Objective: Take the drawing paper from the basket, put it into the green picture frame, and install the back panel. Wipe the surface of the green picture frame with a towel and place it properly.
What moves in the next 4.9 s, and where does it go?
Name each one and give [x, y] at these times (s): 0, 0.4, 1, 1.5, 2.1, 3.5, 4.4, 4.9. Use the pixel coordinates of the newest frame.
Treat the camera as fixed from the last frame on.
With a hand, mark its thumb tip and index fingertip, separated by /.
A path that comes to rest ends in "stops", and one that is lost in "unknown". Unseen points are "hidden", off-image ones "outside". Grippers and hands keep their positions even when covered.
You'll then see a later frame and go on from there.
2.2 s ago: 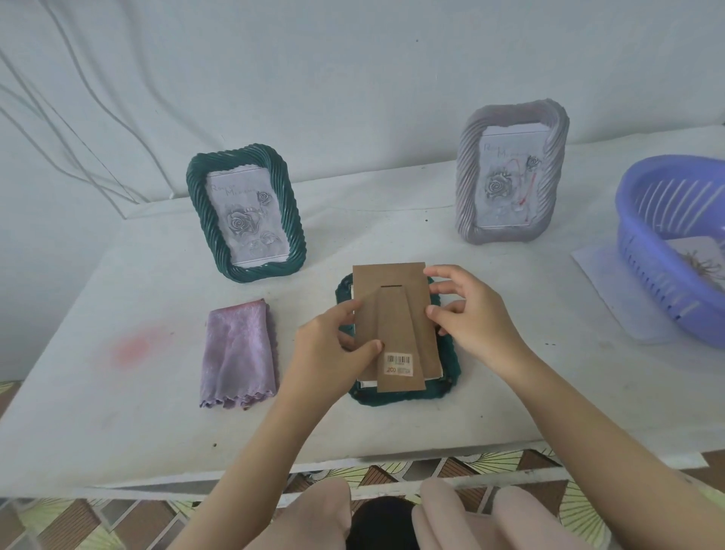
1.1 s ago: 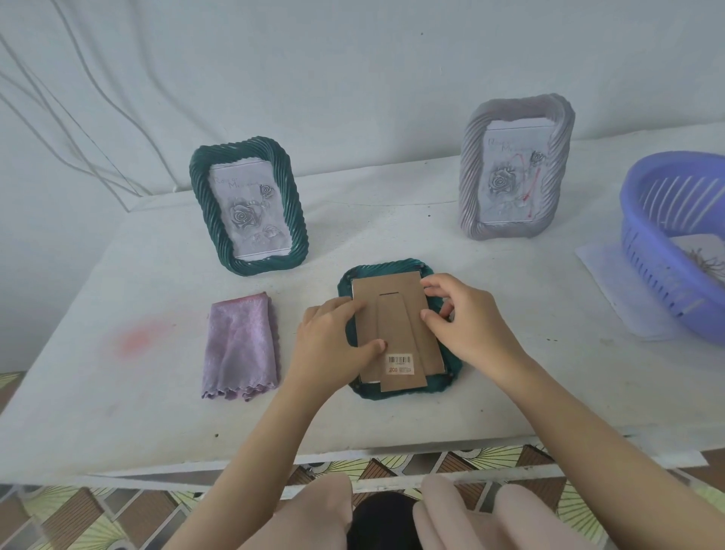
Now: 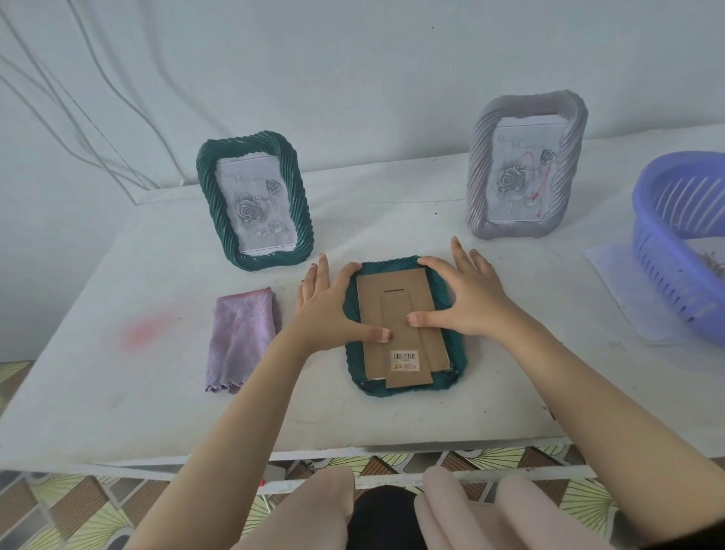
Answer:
green picture frame with leaf drawing: [404, 325] [404, 325] [404, 325] [404, 325] [404, 325] [370, 297] [395, 333] [393, 332]
left hand: [391, 334]/[363, 259] [390, 334]/[370, 272] [389, 331]/[387, 320] [385, 387]/[389, 321] [376, 371]/[383, 328] [351, 279]/[362, 273] [351, 337]/[342, 307] [237, 338]/[224, 296]
right hand: [406, 318]/[417, 254] [406, 318]/[415, 257] [412, 331]/[401, 312] [441, 383]/[409, 324] [438, 375]/[410, 324] [437, 295]/[430, 269] [433, 309]/[428, 274] [435, 310]/[429, 275]

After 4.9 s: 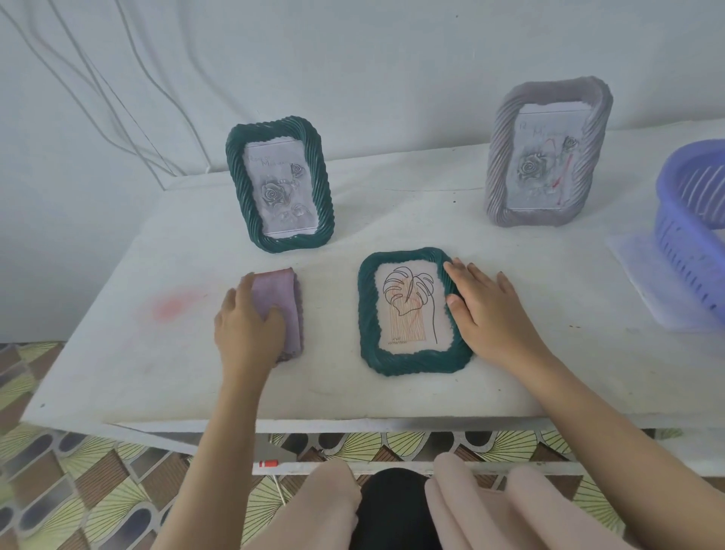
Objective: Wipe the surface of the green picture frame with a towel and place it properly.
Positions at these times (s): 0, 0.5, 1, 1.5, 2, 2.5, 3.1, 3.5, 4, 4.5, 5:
purple towel: [273, 315] [300, 317] [403, 285] [424, 304] [413, 272] [409, 284] [412, 306] [398, 309] [433, 296] [394, 333] [287, 323]
left hand: [261, 313]/[249, 274] [295, 304]/[302, 279] [384, 269]/[390, 241] [407, 350]/[378, 275] [401, 366]/[375, 277] [401, 367]/[375, 279] [398, 367]/[374, 279] [400, 366]/[376, 280] [400, 363]/[371, 278] [362, 309]/[367, 278] [258, 297]/[287, 289]
right hand: [452, 292]/[447, 258] [452, 292]/[447, 259] [435, 273]/[452, 222] [450, 291]/[432, 260] [400, 294]/[395, 262] [407, 297]/[393, 280] [414, 324]/[399, 295] [391, 331]/[377, 300] [432, 306]/[422, 286] [427, 293]/[410, 279] [441, 317]/[447, 280]

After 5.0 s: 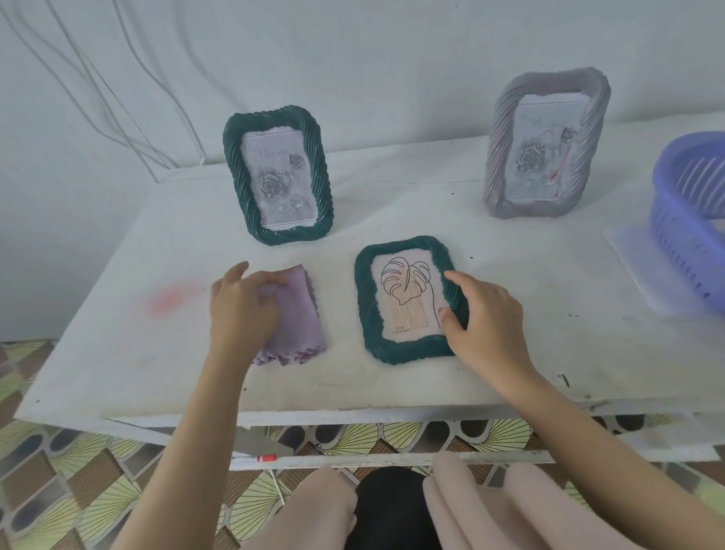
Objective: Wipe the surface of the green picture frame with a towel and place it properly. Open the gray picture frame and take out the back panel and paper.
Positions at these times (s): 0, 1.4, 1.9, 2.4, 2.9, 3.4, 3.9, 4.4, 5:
green picture frame with leaf drawing: [411, 299] [415, 284] [417, 227] [404, 155] stops
gray picture frame: [546, 144] [546, 144] [546, 144] [546, 144] [546, 144] [546, 144] [541, 145] [540, 171] [466, 239]
white paper with rose print: [545, 147] [545, 147] [545, 147] [545, 147] [545, 147] [545, 147] [540, 150] [532, 178] hidden
left hand: [258, 289]/[287, 281] [368, 294]/[367, 239] [363, 247]/[357, 175] [355, 171]/[355, 98] [357, 166]/[360, 97] [382, 171]/[366, 106] [492, 185]/[487, 127] [470, 206]/[448, 152] [415, 211]/[438, 174]
right hand: [442, 307]/[448, 271] [470, 269]/[481, 222] [496, 168]/[478, 133] [464, 93]/[444, 75] [457, 94]/[436, 81] [459, 157]/[466, 118] [589, 162]/[622, 120] [578, 175]/[632, 112] [503, 226]/[499, 181]

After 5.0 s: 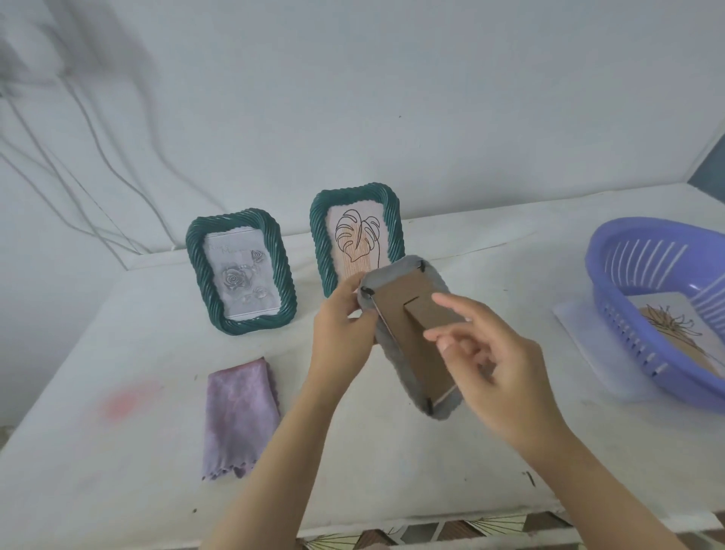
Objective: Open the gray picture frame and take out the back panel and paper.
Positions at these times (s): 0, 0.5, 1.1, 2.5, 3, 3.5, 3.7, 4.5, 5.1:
gray picture frame: [417, 336] [395, 393] [384, 407] stops
brown cardboard back panel: [417, 336] [393, 392] [385, 408] stops
left hand: [368, 309]/[385, 276] [332, 350]/[335, 319] [380, 404]/[352, 338] [384, 446]/[357, 334] [381, 444]/[350, 360] [367, 498]/[355, 463] [362, 492]/[353, 462] [361, 489]/[352, 472] [370, 473]/[351, 424]
right hand: [441, 337]/[432, 295] [436, 377]/[437, 332] [403, 401]/[420, 339] [388, 441]/[403, 333] [402, 447]/[406, 361] [432, 489]/[420, 452] [431, 490]/[418, 459] [430, 485]/[421, 484] [425, 465]/[410, 425]

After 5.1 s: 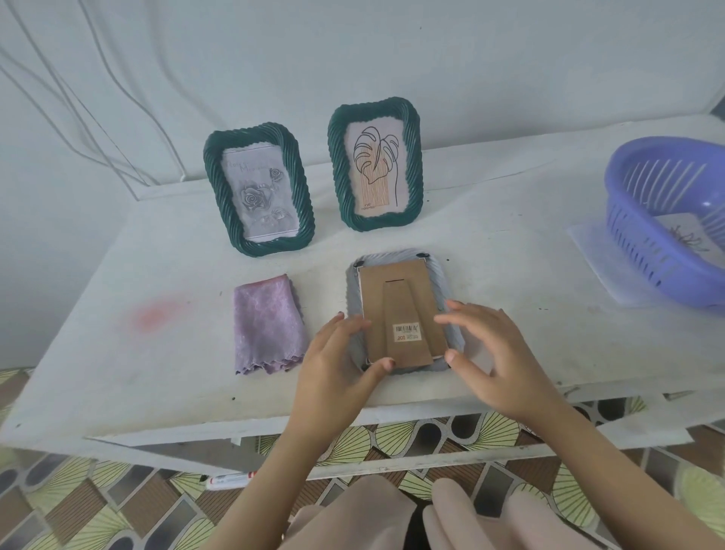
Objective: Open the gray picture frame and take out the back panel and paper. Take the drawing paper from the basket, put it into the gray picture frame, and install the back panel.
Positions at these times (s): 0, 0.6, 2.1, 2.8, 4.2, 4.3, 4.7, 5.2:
brown cardboard back panel: [402, 314] [400, 309] [484, 263] stops
white paper with rose print: hidden hidden [404, 312] [401, 308] [611, 217] [632, 216] [635, 256] [622, 270]
purple plastic basket: [679, 219] [679, 219] [679, 219] [679, 219] outside outside outside outside
left hand: [397, 358]/[376, 321] [399, 359]/[371, 291] [383, 333]/[382, 308] [387, 335]/[384, 308] [581, 228]/[598, 197] [600, 229]/[603, 202] [615, 262]/[605, 243] [619, 277]/[603, 249]
right hand: [447, 351]/[432, 320] [431, 318]/[431, 280] [520, 262]/[506, 249] [428, 308]/[425, 284] outside/[710, 226] outside outside [693, 267]/[662, 252]

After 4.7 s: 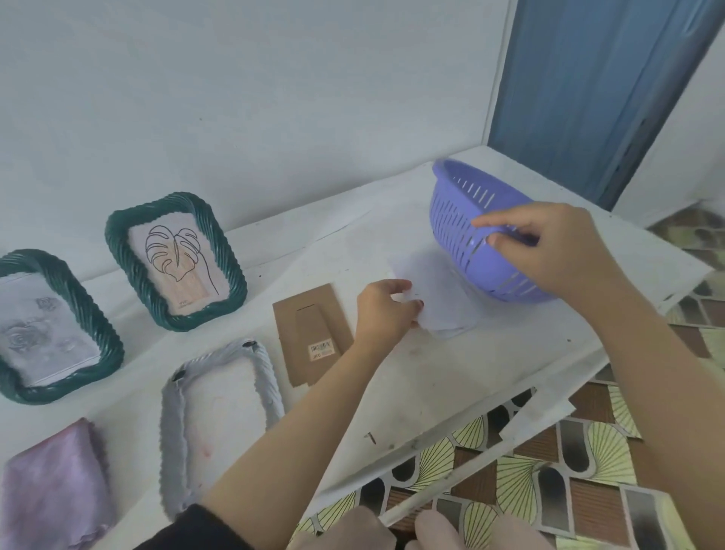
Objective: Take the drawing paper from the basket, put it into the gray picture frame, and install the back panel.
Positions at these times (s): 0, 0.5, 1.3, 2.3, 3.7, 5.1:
purple plastic basket: [506, 234] [501, 250] [492, 245] stops
paper with potted plant drawing: [473, 261] [473, 261] [479, 268] [491, 249] [231, 422] [225, 417]
left hand: [417, 303]/[409, 284] [424, 315]/[411, 289] [431, 281]/[430, 251] [423, 283]/[425, 250] [182, 435]/[182, 408] [186, 442]/[182, 416]
right hand: [495, 236]/[473, 222] [459, 300]/[432, 293] [506, 304]/[510, 272] [531, 240]/[512, 212] [261, 419]/[254, 407] [250, 408]/[249, 390]

